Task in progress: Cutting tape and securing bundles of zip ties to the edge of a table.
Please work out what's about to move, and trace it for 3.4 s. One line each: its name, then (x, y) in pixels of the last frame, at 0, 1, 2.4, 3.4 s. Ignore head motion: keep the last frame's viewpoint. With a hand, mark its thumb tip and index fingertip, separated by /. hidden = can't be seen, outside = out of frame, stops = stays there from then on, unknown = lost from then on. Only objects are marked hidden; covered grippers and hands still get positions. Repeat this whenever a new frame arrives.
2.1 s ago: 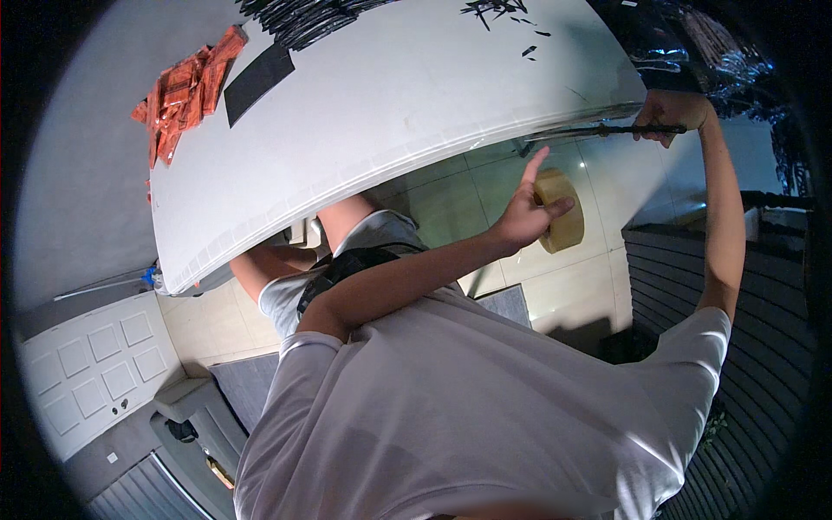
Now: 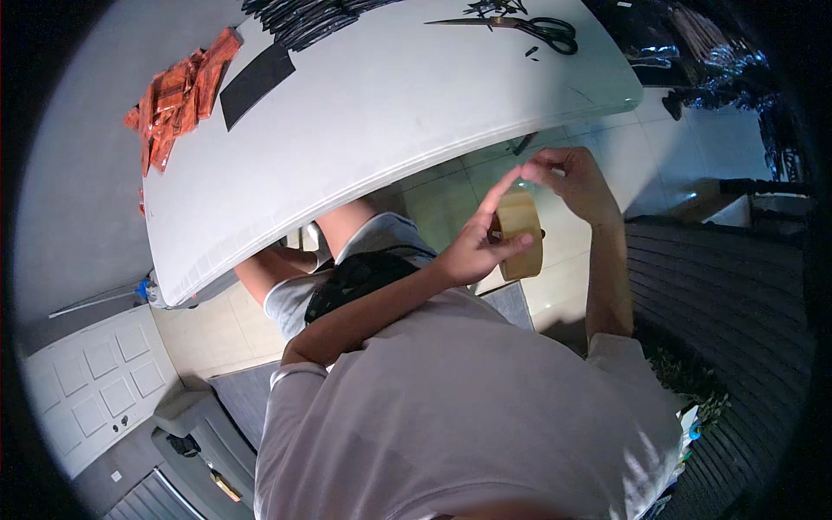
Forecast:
roll of clear packing tape: (519, 234) (598, 222) (587, 204) (584, 203)
left hand: (530, 240)/(515, 170) (616, 226)/(602, 171) (602, 202)/(581, 153) (599, 196)/(577, 151)
right hand: (525, 169)/(526, 173) (616, 176)/(626, 167) (571, 98)/(579, 101) (558, 98)/(574, 101)

